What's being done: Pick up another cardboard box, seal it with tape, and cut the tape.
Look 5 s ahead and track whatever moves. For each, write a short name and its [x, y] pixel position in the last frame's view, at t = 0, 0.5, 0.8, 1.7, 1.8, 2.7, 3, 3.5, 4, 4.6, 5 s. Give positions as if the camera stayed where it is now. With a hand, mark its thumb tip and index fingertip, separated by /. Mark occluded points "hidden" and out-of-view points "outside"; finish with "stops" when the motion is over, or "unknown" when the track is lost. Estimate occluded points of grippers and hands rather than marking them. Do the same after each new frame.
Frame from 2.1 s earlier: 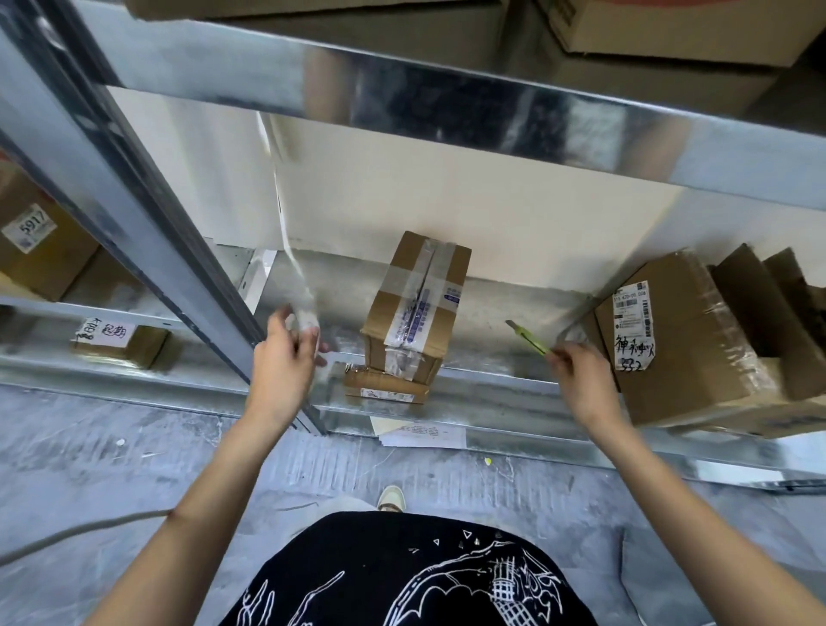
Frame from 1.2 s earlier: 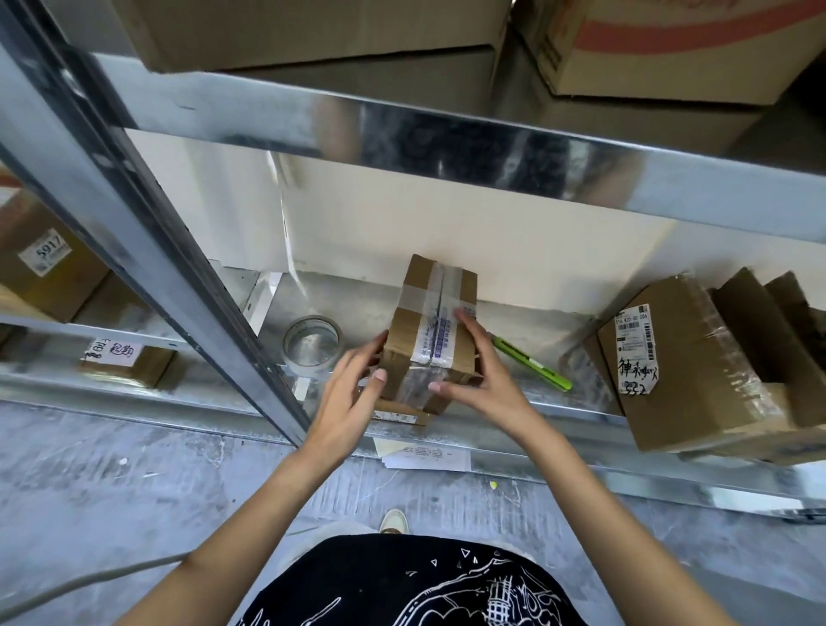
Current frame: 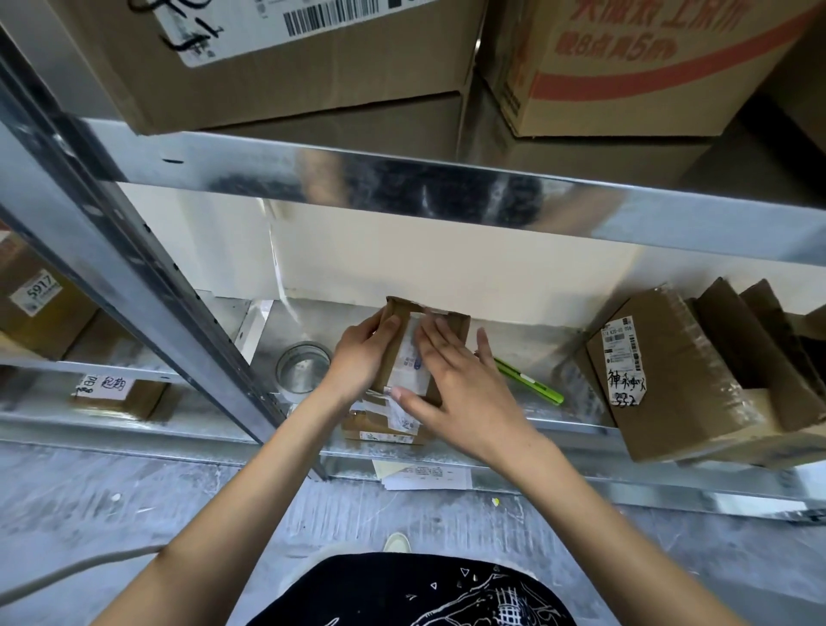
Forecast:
small taped cardboard box: [416, 361] [405, 401] [419, 374] [450, 344] [451, 345] [446, 340] [425, 325] [400, 354] stops
left hand: [396, 315]/[410, 315] [386, 350]/[398, 338] [376, 324]/[390, 310] [410, 369]/[391, 306] [409, 364]/[391, 308] [419, 386]/[398, 313] [363, 282]/[390, 342] [326, 318]/[336, 361] [340, 316]/[351, 318] [339, 313]/[352, 314] [340, 309]/[352, 309]
right hand: [398, 389]/[417, 318] [443, 400]/[449, 343] [410, 380]/[420, 316] [373, 353]/[393, 310] [372, 354]/[393, 313] [469, 344]/[516, 324] [473, 348]/[489, 292] [432, 332]/[440, 348] [324, 382]/[341, 338] [440, 353]/[456, 337] [468, 322]/[465, 327]

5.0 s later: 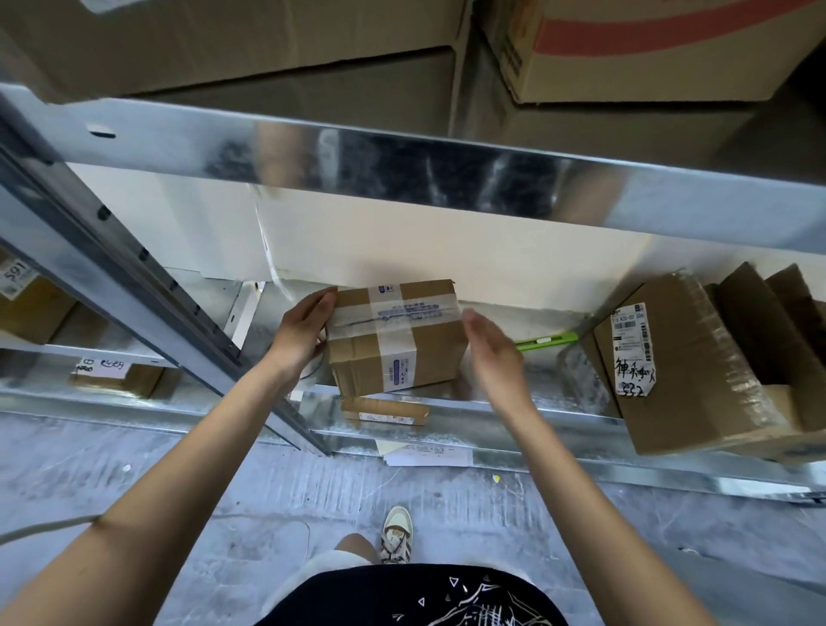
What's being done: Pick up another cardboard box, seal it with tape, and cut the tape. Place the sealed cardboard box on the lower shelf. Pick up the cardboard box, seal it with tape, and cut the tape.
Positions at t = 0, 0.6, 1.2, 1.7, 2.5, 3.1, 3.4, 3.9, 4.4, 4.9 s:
small taped cardboard box: [395, 337] [392, 349] [386, 481] [445, 569] [506, 520] [485, 415] [482, 406] [478, 414] stops
cardboard box with handwritten label: [687, 361] [687, 361] [687, 361] [687, 361] [687, 361] [687, 361] [687, 361] [687, 361] [682, 362] [679, 389]
left hand: [331, 294]/[344, 294] [325, 315]/[358, 328] [323, 441]/[359, 438] [388, 537]/[411, 525] [465, 518]/[476, 491] [454, 407]/[464, 403] [461, 409]/[452, 390] [556, 491]/[557, 505] [659, 269]/[647, 266] [646, 314]/[650, 314]
right hand: [467, 310]/[465, 314] [459, 322]/[454, 312] [455, 472]/[464, 444] [527, 576]/[521, 545] [560, 530]/[558, 502] [514, 419]/[510, 408] [510, 408]/[517, 398] [671, 488]/[668, 480] [758, 453]/[750, 443] [797, 484]/[763, 449]

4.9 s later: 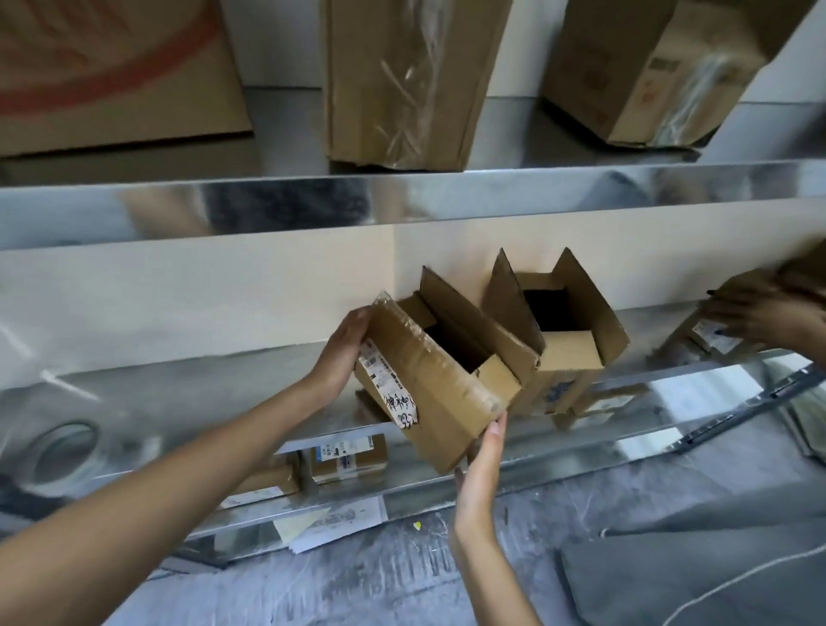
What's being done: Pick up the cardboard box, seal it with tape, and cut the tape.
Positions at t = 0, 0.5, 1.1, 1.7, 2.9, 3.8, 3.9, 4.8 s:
roll of clear tape: [58, 456] [58, 456] [58, 456] [58, 456] [129, 339] [150, 359] [142, 357] [153, 353]
cardboard box with handwritten label: [439, 372] [181, 428] [180, 389] [155, 399] [152, 392] [128, 394] stops
left hand: [356, 312]/[371, 312] [29, 478]/[27, 451] [49, 400]/[34, 403] [69, 401]/[55, 400] [85, 343]/[117, 320] [135, 381]/[125, 315] [105, 362]/[117, 314] [112, 352]/[144, 321]
right hand: [485, 418]/[495, 400] [234, 400]/[255, 384] [242, 361]/[243, 352] [158, 375]/[167, 325] [178, 367]/[180, 340] [132, 307]/[130, 312] [133, 309]/[132, 314] [158, 315]/[157, 310]

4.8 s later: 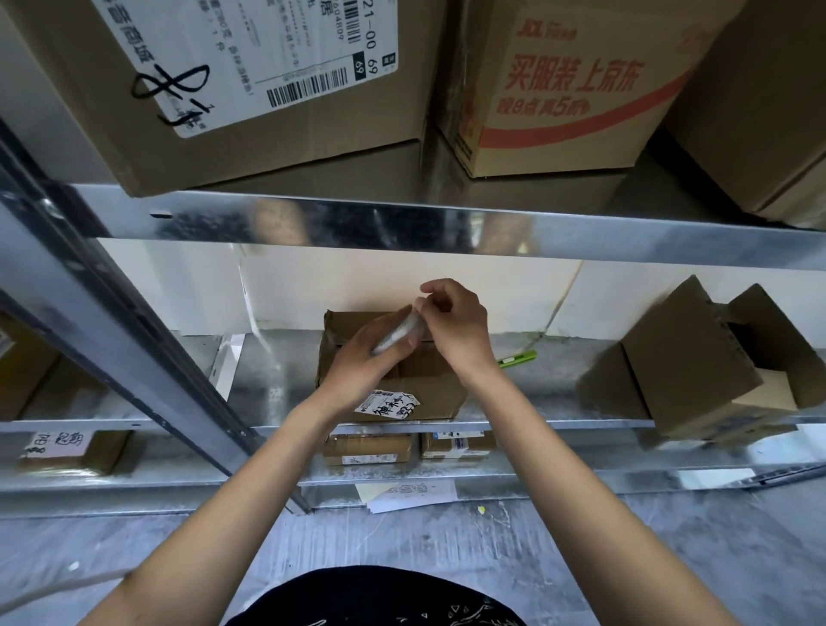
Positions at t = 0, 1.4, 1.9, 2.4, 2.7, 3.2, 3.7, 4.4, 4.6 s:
left hand: [418, 334]/[417, 306] [418, 344]/[422, 316] [419, 346]/[421, 315] [417, 353]/[423, 318] [415, 350]/[421, 321] [409, 340]/[419, 317] stops
right hand: [425, 302]/[419, 296] [430, 321]/[426, 298] [429, 324]/[424, 309] [430, 331]/[428, 325] [427, 324]/[426, 321] [423, 319]/[421, 305] [422, 324]/[433, 294] [424, 323]/[436, 282] [423, 324]/[429, 286]

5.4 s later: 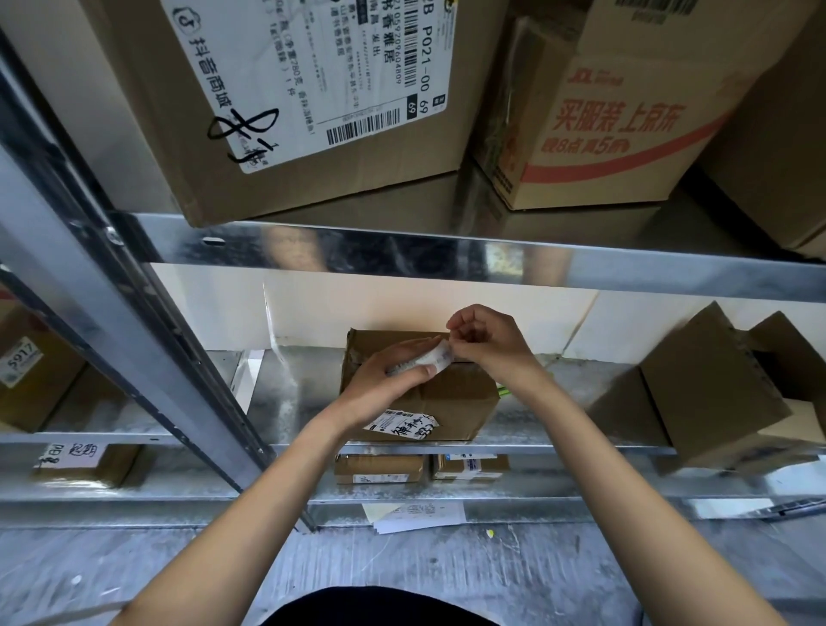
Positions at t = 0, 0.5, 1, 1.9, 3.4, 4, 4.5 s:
roll of clear tape: [422, 358] [421, 352] [423, 354] [424, 359] [454, 347] stops
left hand: [437, 366]/[445, 340] [435, 361]/[442, 339] [439, 362]/[447, 338] [446, 392]/[423, 335] [431, 342]/[452, 307] [431, 345]/[451, 306] [436, 342]/[448, 300]
right hand: [449, 346]/[444, 332] [450, 337]/[444, 337] [451, 346]/[449, 333] [468, 350]/[471, 350] [507, 364]/[507, 364] [487, 377]/[486, 383] [461, 391]/[479, 357]

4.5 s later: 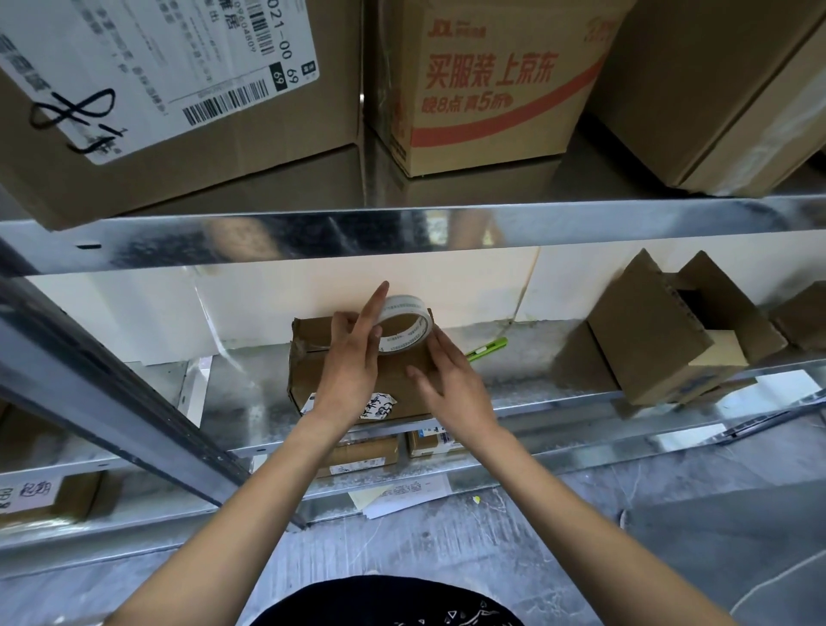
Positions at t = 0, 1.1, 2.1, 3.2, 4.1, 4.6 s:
roll of clear tape: [400, 324] [356, 326] [304, 337] [259, 357] [256, 350] [264, 350]
left hand: [377, 323]/[382, 280] [332, 329]/[323, 323] [285, 335]/[290, 344] [237, 364]/[226, 363] [259, 354]/[273, 355] [268, 343]/[308, 352]
right hand: [410, 368]/[427, 332] [358, 382]/[408, 338] [338, 389]/[383, 324] [300, 388]/[359, 319] [284, 383]/[303, 323] [287, 370]/[308, 313]

